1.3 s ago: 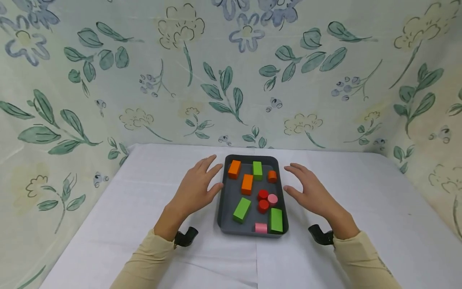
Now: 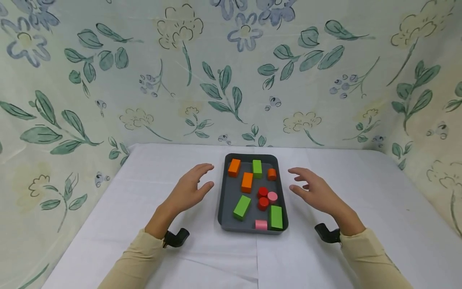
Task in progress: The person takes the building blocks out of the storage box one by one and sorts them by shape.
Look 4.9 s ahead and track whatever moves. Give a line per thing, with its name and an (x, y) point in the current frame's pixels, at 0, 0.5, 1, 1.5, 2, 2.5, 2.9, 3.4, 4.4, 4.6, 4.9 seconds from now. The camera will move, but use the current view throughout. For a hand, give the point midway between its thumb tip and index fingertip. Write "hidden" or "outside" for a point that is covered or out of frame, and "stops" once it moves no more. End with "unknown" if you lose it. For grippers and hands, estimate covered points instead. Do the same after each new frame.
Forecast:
orange rectangular block: (234, 167) (234, 167) (234, 167) (234, 167) (234, 167) (234, 167) (234, 167) (232, 166) (236, 161) (243, 159) (264, 154)
left hand: (217, 176) (216, 171) (223, 171) (229, 167) stops
right hand: (293, 180) (290, 178) (284, 175) (278, 174) (273, 167) (252, 164) (240, 163) (234, 166) (238, 162) (243, 159) (264, 155)

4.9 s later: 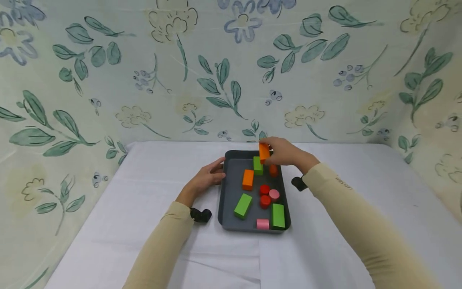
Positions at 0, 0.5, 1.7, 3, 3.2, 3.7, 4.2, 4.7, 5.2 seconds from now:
orange rectangular block: (264, 152) (290, 153) (289, 167) (288, 169) stops
right hand: (265, 152) (291, 152) (290, 165) (288, 168) (288, 168) (288, 168) (288, 159) (274, 159) (256, 168)

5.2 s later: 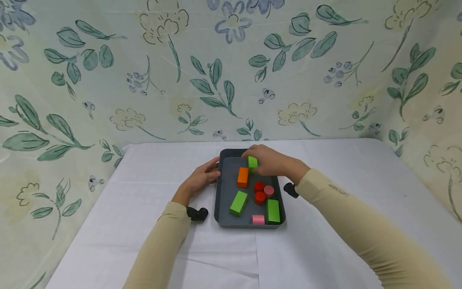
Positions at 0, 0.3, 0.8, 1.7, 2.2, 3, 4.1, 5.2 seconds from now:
orange rectangular block: (243, 177) (243, 177) (243, 178) (239, 176) (256, 160) (297, 150) (292, 164) (291, 165)
right hand: (250, 165) (246, 168) (244, 176) (240, 175) (258, 160) (299, 151) (295, 165) (292, 166)

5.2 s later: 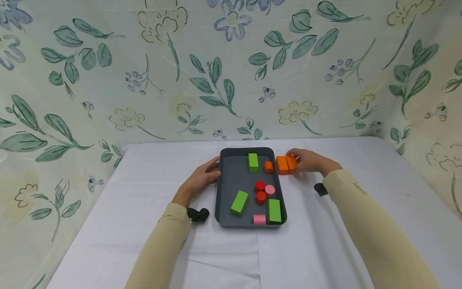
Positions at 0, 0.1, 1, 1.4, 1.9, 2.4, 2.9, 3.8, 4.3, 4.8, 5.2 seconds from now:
green rectangular block: (274, 211) (274, 211) (274, 211) (274, 211) (274, 211) (274, 211) (273, 211) (271, 211) (274, 200) (296, 173) (311, 161)
right hand: (293, 165) (293, 166) (292, 164) (292, 153) (280, 168) (269, 191) (271, 209) (271, 213) (274, 204) (296, 173) (312, 161)

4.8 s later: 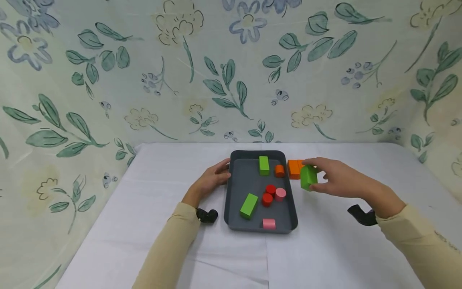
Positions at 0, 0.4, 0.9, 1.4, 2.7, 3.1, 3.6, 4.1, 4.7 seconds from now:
green rectangular block: (308, 177) (324, 166) (318, 168) (314, 169) hidden (313, 169) stops
right hand: (308, 178) (325, 165) (320, 166) (316, 168) unknown

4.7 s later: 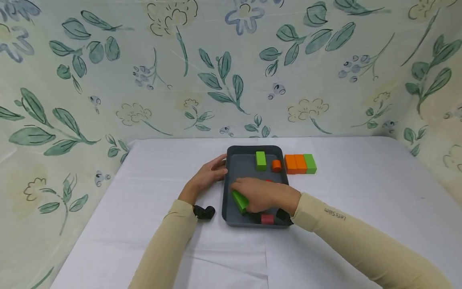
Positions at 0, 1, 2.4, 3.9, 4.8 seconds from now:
green rectangular block: (240, 201) (270, 165) (329, 152) (321, 163) (321, 167)
right hand: (242, 201) (270, 164) (331, 154) (322, 164) (319, 159)

